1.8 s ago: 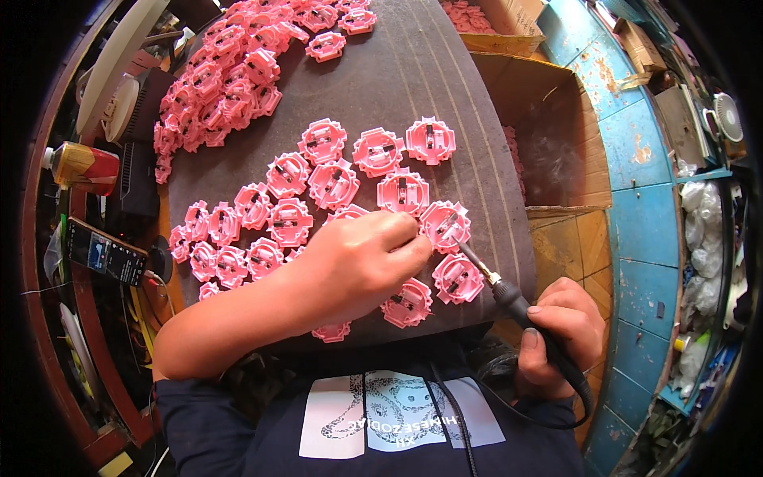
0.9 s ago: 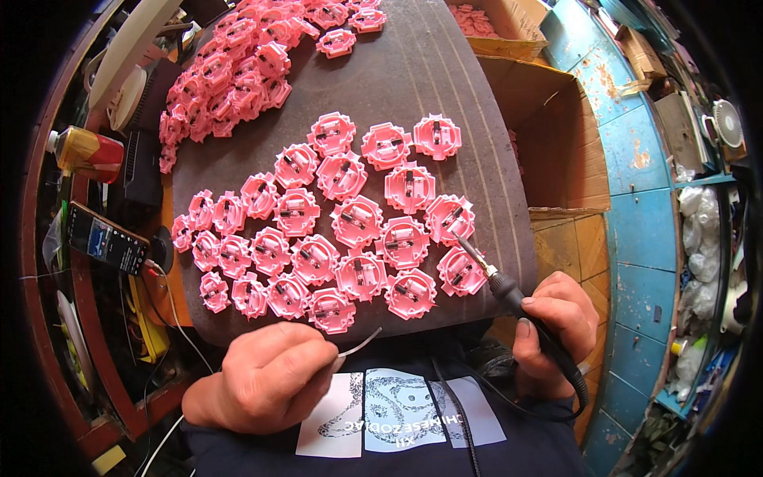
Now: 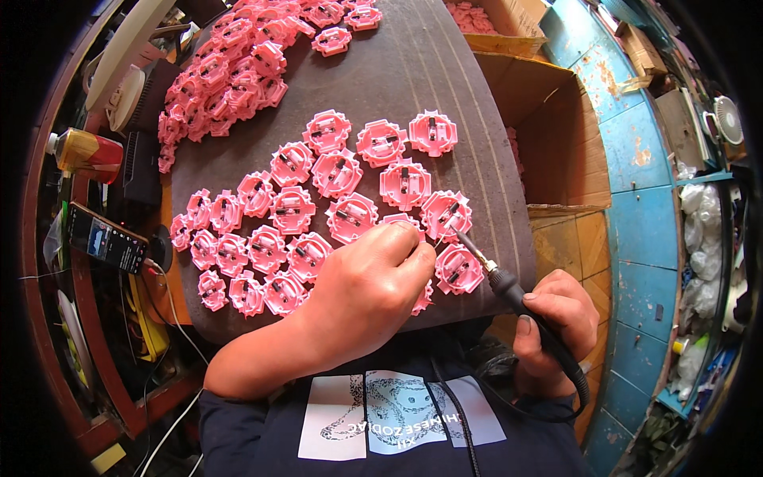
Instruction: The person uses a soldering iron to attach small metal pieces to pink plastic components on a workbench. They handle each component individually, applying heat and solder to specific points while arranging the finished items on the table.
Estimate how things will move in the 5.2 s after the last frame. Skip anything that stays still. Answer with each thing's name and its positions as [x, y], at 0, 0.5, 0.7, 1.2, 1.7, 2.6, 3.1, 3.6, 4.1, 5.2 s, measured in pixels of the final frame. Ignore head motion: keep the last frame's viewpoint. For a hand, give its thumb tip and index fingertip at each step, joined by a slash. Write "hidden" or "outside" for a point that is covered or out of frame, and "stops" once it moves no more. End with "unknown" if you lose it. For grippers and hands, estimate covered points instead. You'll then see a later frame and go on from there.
black soldering iron: [508, 289] [506, 288] [507, 288] [521, 317] [517, 316] [510, 328] [507, 327] [507, 325] [521, 327] [521, 326]
thin silver solder wire: [438, 243] [440, 240] [439, 240] [452, 278] [452, 269] [440, 280] [441, 276] [443, 274] [451, 280] [457, 268]
left hand: [413, 270]/[425, 256] [415, 264]/[424, 252] [414, 263]/[424, 251] [417, 303]/[436, 288] [419, 298]/[438, 279] [412, 304]/[429, 290] [415, 301]/[429, 287] [417, 298]/[432, 283] [418, 305]/[437, 293] [428, 294]/[446, 281]
right hand: [513, 314]/[528, 296] [511, 314]/[527, 296] [512, 314]/[528, 296] [527, 346]/[543, 331] [521, 341]/[538, 326] [515, 355]/[530, 341] [513, 352]/[527, 339] [512, 350]/[526, 338] [524, 353]/[542, 339] [524, 350]/[541, 336]

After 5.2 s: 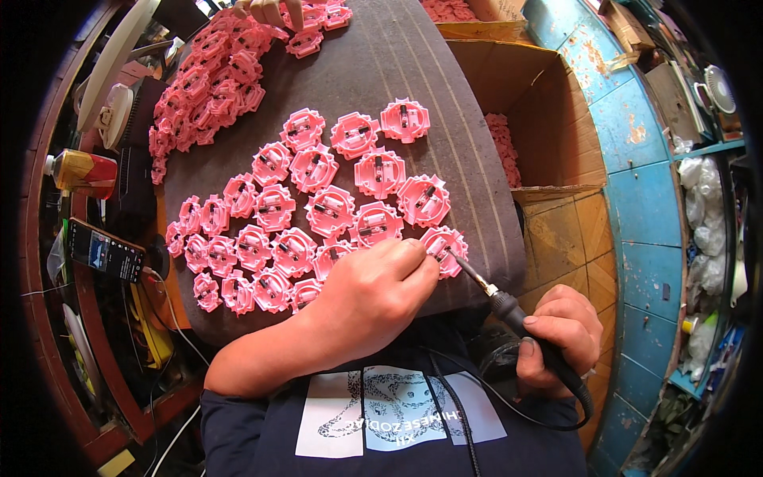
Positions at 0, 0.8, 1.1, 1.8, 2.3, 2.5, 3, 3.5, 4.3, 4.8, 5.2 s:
black soldering iron: [509, 310] [469, 337] [461, 337] [463, 332] [465, 331] [463, 328] [449, 325] [451, 325] [452, 325] [456, 326] [465, 340]
thin silver solder wire: [440, 254] [393, 287] [389, 290] [397, 280] [392, 282] [386, 276] [386, 274] [389, 271] [390, 269] [361, 288] [390, 296]
left hand: [413, 282]/[429, 267] [367, 313]/[380, 299] [366, 313]/[376, 301] [374, 303]/[383, 290] [371, 300]/[380, 290] [367, 297]/[377, 283] [365, 297]/[374, 280] [371, 293]/[377, 280] [374, 289]/[379, 275] [342, 303]/[347, 293] [367, 318]/[374, 308]
right hand: [515, 335]/[530, 319] [479, 361]/[487, 347] [472, 362]/[479, 349] [475, 358]/[483, 343] [477, 356]/[485, 341] [472, 356]/[484, 339] [461, 352]/[467, 334] [462, 355]/[471, 335] [463, 351]/[470, 336] [467, 355]/[476, 336] [476, 367]/[484, 352]

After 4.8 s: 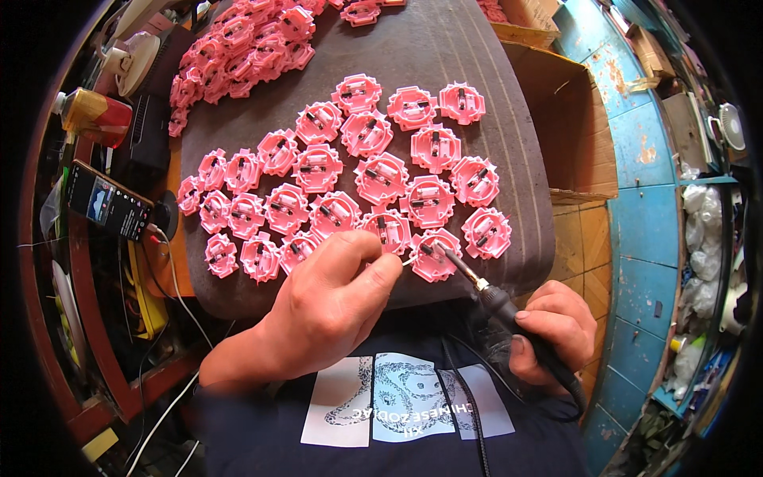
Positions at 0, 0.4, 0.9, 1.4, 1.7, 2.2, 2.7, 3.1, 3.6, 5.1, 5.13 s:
black soldering iron: [500, 305] [505, 321] [497, 320] [500, 320] [503, 318] [466, 304] [449, 297] [448, 296] [455, 295] [461, 282] [460, 282]
thin silver solder wire: [410, 260] [432, 273] [430, 269] [431, 267] [407, 271] [382, 254] [378, 252] [379, 250] [371, 246] [388, 237] [389, 237]
left hand: [385, 276]/[397, 264] [403, 295]/[417, 283] [404, 289]/[422, 275] [406, 286]/[419, 276] [384, 288]/[397, 277] [362, 275]/[369, 261] [362, 270]/[367, 258] [365, 270]/[368, 257] [354, 263]/[357, 252] [366, 265]/[371, 248] [366, 265]/[371, 248]
right hand: [506, 335]/[521, 315] [511, 348]/[526, 332] [503, 349]/[519, 330] [507, 349]/[522, 329] [509, 346]/[525, 328] [472, 342]/[488, 314] [455, 339]/[468, 306] [455, 331]/[465, 303] [463, 332]/[475, 302] [467, 320]/[485, 289] [466, 320]/[484, 288]

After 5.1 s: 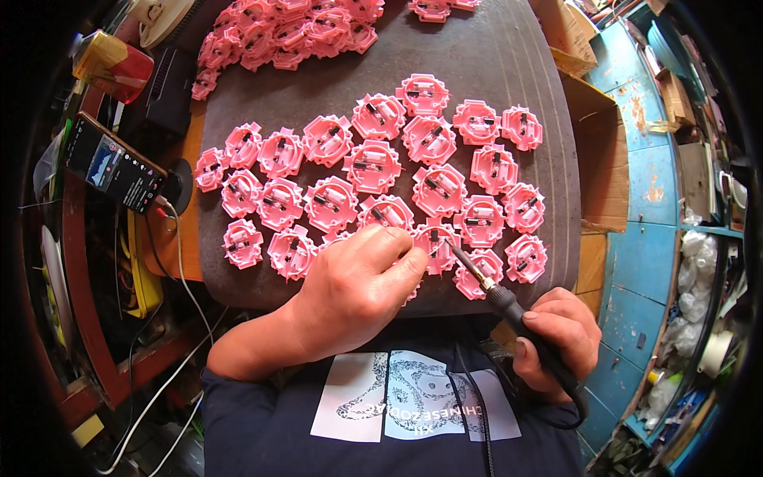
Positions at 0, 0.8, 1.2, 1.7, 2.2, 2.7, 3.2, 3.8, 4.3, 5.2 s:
black soldering iron: [504, 304] [503, 304] [506, 304] [509, 318] [504, 316] [499, 335] [469, 333] [464, 332] [454, 334] [449, 333]
thin silver solder wire: [435, 249] [436, 247] [433, 251] [436, 267] [436, 263] [400, 290] [391, 285] [391, 281] [381, 284] [381, 281]
left hand: [405, 273]/[418, 259] [407, 271]/[420, 256] [410, 272]/[421, 260] [404, 292]/[419, 276] [406, 285]/[419, 270] [378, 305]/[388, 295] [370, 305]/[374, 296] [372, 298]/[378, 289] [360, 300]/[367, 291] [363, 297]/[369, 286]
right hand: [503, 340]/[527, 314] [503, 340]/[526, 313] [506, 340]/[530, 313] [511, 350]/[530, 329] [508, 347]/[525, 327] [501, 368]/[521, 347] [475, 364]/[489, 343] [469, 364]/[485, 341] [462, 366]/[474, 346] [457, 364]/[470, 343]

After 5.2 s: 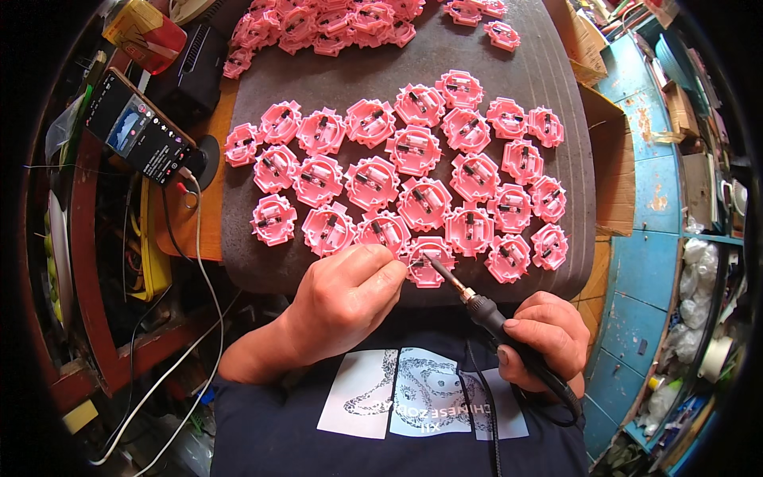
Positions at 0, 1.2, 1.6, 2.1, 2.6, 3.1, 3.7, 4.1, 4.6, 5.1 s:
black soldering iron: [484, 312] [499, 322] [496, 324] [493, 323] [497, 323] [501, 323] [465, 305] [459, 300] [465, 297] [456, 288]
thin silver solder wire: [415, 264] [418, 270] [423, 275] [425, 273] [427, 270] [421, 270] [387, 259] [390, 254] [383, 251] [384, 236]
left hand: [394, 280]/[404, 267] [396, 287]/[406, 275] [399, 293]/[413, 283] [402, 291]/[414, 280] [404, 289]/[417, 278] [400, 288]/[407, 280] [365, 277]/[374, 263] [369, 272]/[378, 257] [365, 269]/[372, 254] [363, 259]/[372, 244]
right hand: [490, 345]/[506, 320] [501, 354]/[520, 333] [501, 352]/[515, 334] [499, 353]/[513, 333] unknown

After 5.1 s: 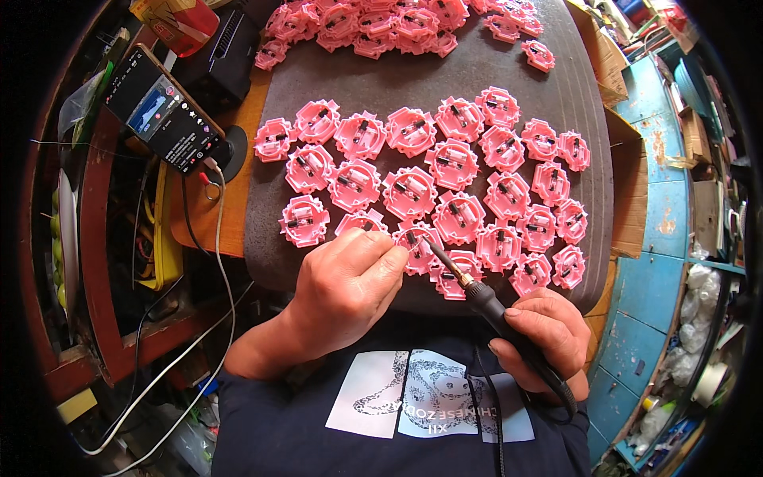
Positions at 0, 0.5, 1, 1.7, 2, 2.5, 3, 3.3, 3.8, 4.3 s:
black soldering iron: [484, 302] [482, 300] [482, 300] [480, 313] [477, 313] [476, 313] [524, 311] [560, 306] [529, 290] [525, 283]
thin silver solder wire: [415, 246] [416, 244] [417, 243] [408, 261] [408, 262] [409, 259] [411, 261] [476, 262] [455, 232] [457, 232]
left hand: [392, 267]/[404, 253] [394, 265]/[405, 251] [396, 262]/[407, 246] [384, 278]/[396, 264] [384, 277]/[396, 265] [387, 275]/[399, 262] [387, 276]/[397, 264] [453, 278]/[469, 266] [429, 252]/[441, 238] [429, 250]/[445, 235]
right hand: [481, 341]/[506, 310] [481, 339]/[504, 310] [482, 339]/[503, 310] [483, 351]/[502, 323] [478, 350]/[497, 321] [478, 349]/[497, 323] [519, 352]/[547, 321] [555, 342]/[584, 316] [523, 330]/[552, 301] [521, 322]/[549, 295]

